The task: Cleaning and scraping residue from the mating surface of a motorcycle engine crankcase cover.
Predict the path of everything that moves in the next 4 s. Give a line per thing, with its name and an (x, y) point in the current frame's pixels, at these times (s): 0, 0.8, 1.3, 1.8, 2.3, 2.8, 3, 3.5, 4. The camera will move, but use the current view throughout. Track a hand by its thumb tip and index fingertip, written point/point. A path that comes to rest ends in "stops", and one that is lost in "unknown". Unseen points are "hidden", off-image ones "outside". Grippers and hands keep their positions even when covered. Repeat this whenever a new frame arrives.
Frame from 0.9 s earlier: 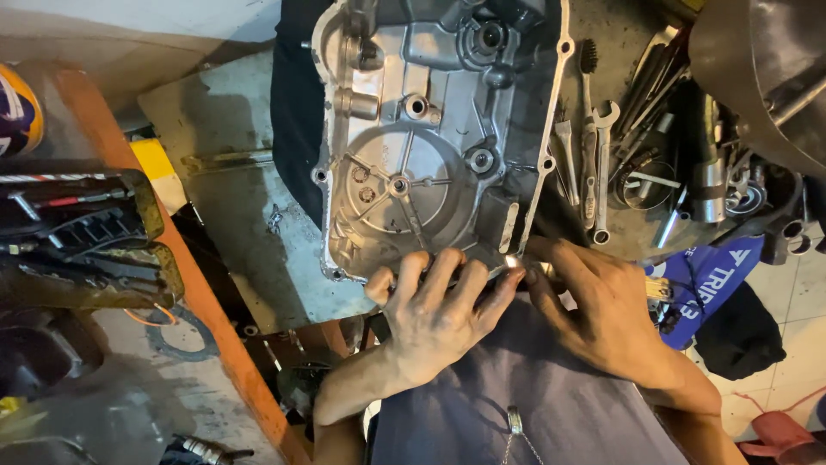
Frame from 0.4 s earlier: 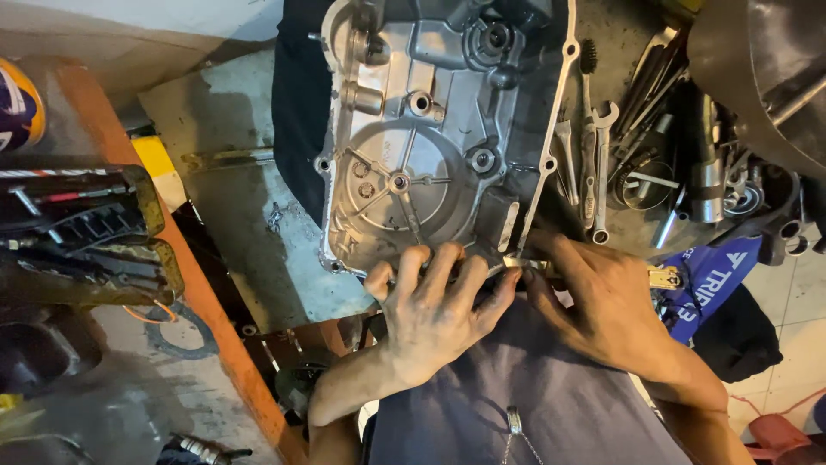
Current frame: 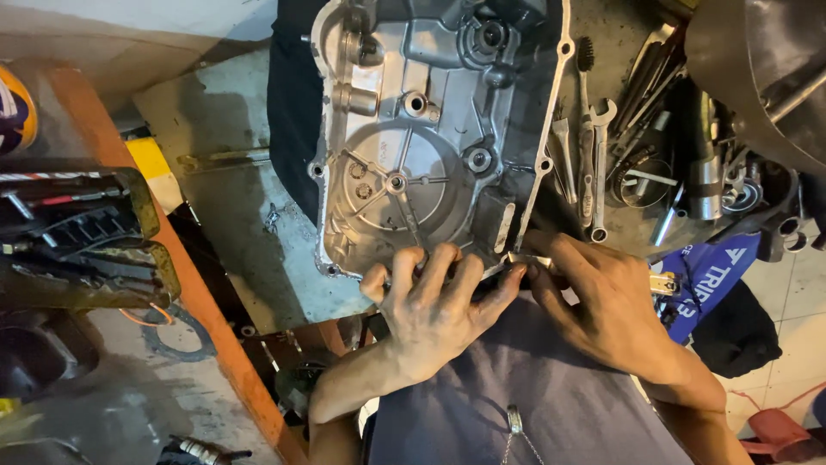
silver metal crankcase cover: (435, 129) (434, 132) (425, 132) (424, 134) (423, 134) (419, 140) (419, 133) stops
yellowish utility knife: (542, 262) (540, 251) (551, 236) (556, 235) (561, 238) (542, 271) (541, 264) (541, 266) (545, 261)
left hand: (517, 274)/(469, 276) (460, 286)/(464, 260) (490, 284)/(507, 252) (508, 264)/(497, 259) (509, 282)/(495, 273) (439, 263)/(431, 253) (506, 274)/(484, 259) (506, 269)/(478, 272) (517, 269)/(470, 283)
right hand: (540, 279)/(532, 244) (539, 259)/(532, 217) (555, 242)/(540, 199) (557, 239)/(543, 205) (564, 243)/(550, 210) (536, 276)/(536, 228) (529, 271)/(533, 230) (535, 277)/(533, 230) (547, 275)/(535, 234)

